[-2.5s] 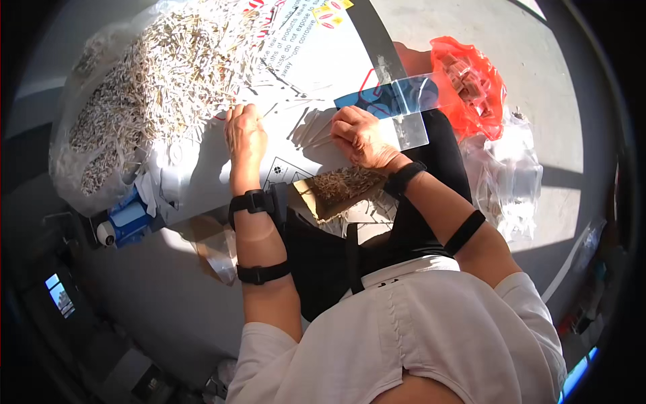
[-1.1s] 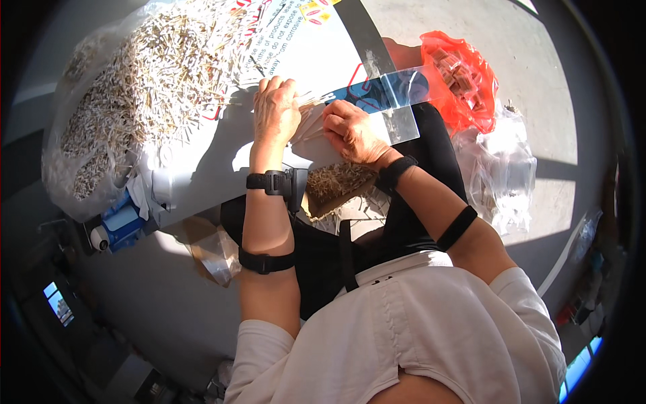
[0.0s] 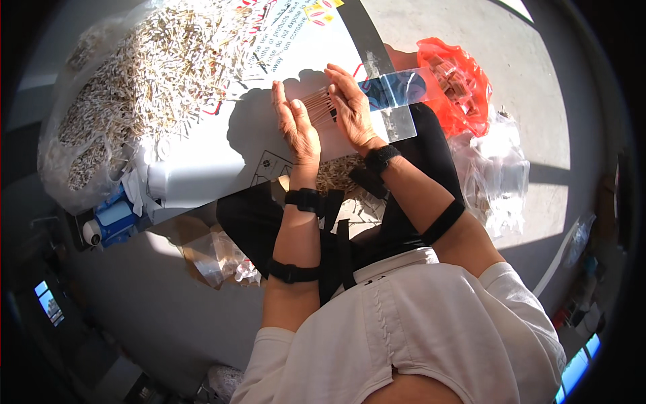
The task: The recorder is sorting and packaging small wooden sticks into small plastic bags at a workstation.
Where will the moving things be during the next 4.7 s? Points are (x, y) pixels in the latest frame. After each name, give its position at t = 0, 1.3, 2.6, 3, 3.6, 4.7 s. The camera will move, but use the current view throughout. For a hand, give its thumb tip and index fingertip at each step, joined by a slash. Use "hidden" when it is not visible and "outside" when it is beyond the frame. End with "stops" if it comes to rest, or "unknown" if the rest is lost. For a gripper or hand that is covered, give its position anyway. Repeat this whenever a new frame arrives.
left hand: (294, 98)/(278, 81) (306, 92)/(285, 75) (341, 132)/(310, 97) (343, 132)/(309, 96) unknown
right hand: (331, 88)/(325, 71) (332, 84)/(327, 70) (345, 112)/(343, 106) (343, 113)/(340, 107) (341, 106)/(338, 98) (340, 105)/(336, 94)

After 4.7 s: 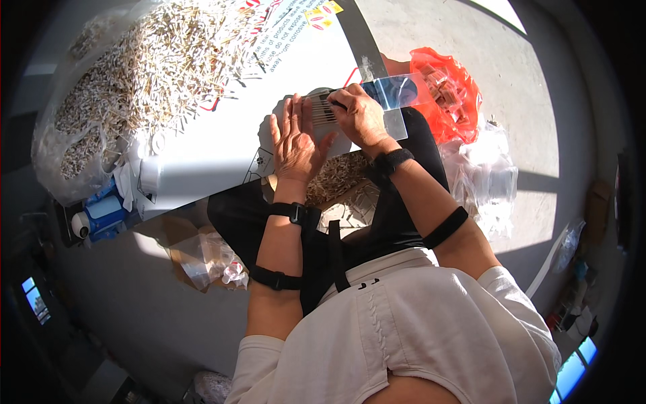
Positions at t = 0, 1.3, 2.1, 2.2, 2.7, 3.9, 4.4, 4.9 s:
bunch of cotton swabs: (321, 109) (323, 113) (327, 106) (339, 104) (357, 101) (362, 97) (369, 98) (371, 100)
small clear plastic bag: (398, 91) (398, 91) (398, 91) (398, 91) hidden (384, 92) stops
left hand: (336, 132)/(305, 98) (335, 135)/(307, 98) (309, 93)/(298, 77) (323, 89)/(312, 73) (360, 113)/(340, 74) (373, 117)/(348, 82) (383, 121)/(357, 87) (381, 124)/(363, 88)
right hand: (333, 108)/(330, 97) (319, 88)/(322, 84) (336, 93)/(332, 76) (349, 89)/(345, 73) (368, 112)/(362, 73) (377, 93)/(380, 90) (381, 96)/(385, 95) (379, 97)/(386, 99)

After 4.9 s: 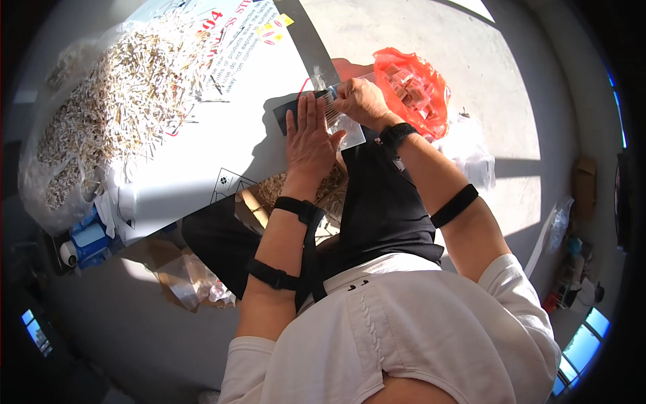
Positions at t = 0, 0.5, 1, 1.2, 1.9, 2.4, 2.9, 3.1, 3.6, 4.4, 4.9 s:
bunch of cotton swabs: (329, 108) (332, 103) (339, 101) (341, 99) (334, 103) (338, 102) (332, 103) (342, 102) stops
small yellow paper label: hidden hidden hidden hidden (268, 27) (268, 27) (271, 25) (355, 65) (355, 65) (396, 147) (400, 146)
left hand: (341, 131)/(319, 97) (323, 101)/(296, 76) unknown
right hand: (337, 103)/(344, 105) (361, 85)/(365, 88) (352, 85)/(348, 90) (350, 85)/(345, 93) (344, 91)/(339, 93) (349, 92)/(344, 95) (349, 95)/(345, 97) (349, 93)/(345, 95) (409, 129)/(408, 134) (379, 169)/(389, 162) (381, 166)/(385, 164)

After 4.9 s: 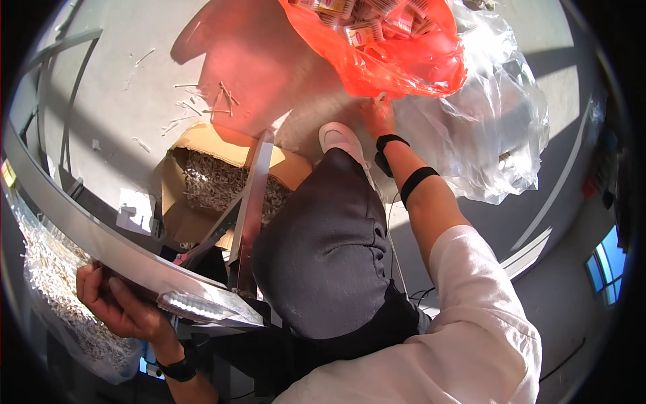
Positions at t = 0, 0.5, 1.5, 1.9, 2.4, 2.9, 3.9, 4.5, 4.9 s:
bunch of cotton swabs: (194, 306) (194, 306) (194, 306) (194, 306) (194, 306) (181, 267) (185, 274) (191, 282) (188, 281)
small clear plastic bag: (199, 300) (199, 300) (199, 300) (199, 300) (199, 300) (184, 254) (191, 248) stops
small yellow paper label: (373, 108) (379, 109) outside outside (186, 343) (178, 309) (184, 311) (181, 281) (184, 293)
left hand: (107, 285)/(95, 269) (110, 266)/(98, 252) (242, 390)/(244, 375) (225, 369)/(225, 351) (174, 301)/(184, 302) (166, 266)/(175, 268) (167, 262)/(176, 275) (168, 235)/(174, 246) (167, 250)/(165, 260)
right hand: (361, 105)/(366, 99) (380, 110)/(381, 108) (262, 378)/(267, 373) (255, 374)/(261, 372) (210, 283)/(228, 213) (177, 237)/(182, 209) (169, 237)/(170, 211) (166, 239)/(170, 215) (167, 239)/(172, 217)

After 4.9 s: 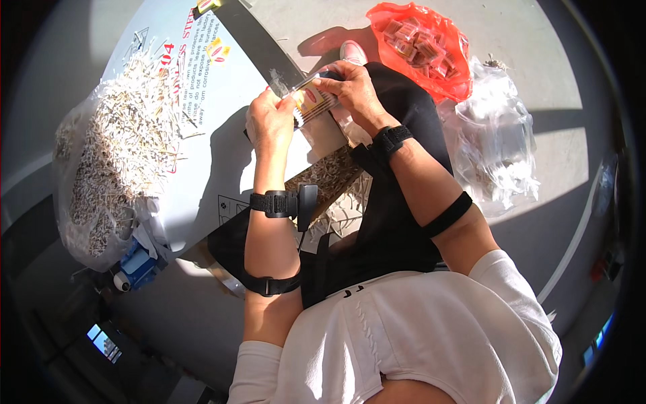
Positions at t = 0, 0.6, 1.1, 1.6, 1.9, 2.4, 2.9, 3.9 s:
left hand: (291, 100)/(280, 109) (320, 120)/(283, 90) (220, 150)/(207, 135) (241, 139)/(233, 139) (210, 119)/(203, 125) (189, 132)/(189, 129) (187, 118)/(186, 117) (187, 116)/(186, 117)
right hand: (310, 81)/(317, 78) (311, 85)/(316, 78) (334, 59)/(343, 51) (261, 147)/(260, 139) (257, 147)/(250, 137) (257, 144)/(256, 138) stops

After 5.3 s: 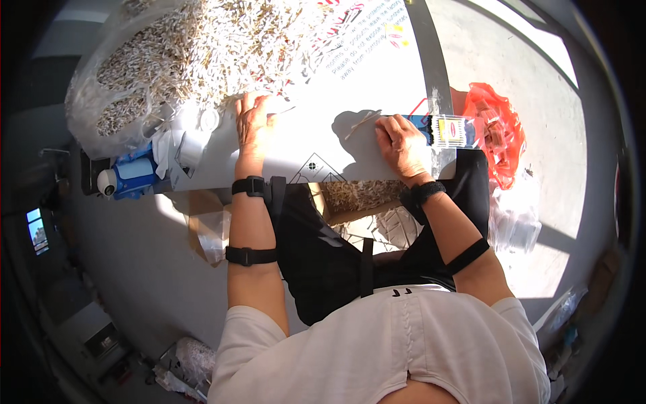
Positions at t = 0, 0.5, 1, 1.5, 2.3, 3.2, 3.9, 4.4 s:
small bunch of cotton swabs: (360, 125) (360, 125) (360, 125) (360, 116) (376, 125) stops
left hand: (272, 113)/(272, 101) (291, 99)/(290, 82) (338, 100)/(338, 95) (350, 118)/(342, 100) (355, 118)/(337, 95) (277, 51)/(275, 52) (301, 87)/(299, 79) (320, 128)/(324, 123)
right hand: (381, 129)/(382, 125) (380, 130)/(381, 126) (379, 131)/(380, 127) (383, 127)/(385, 124) (391, 117)/(388, 99) (394, 136)/(398, 120) stops

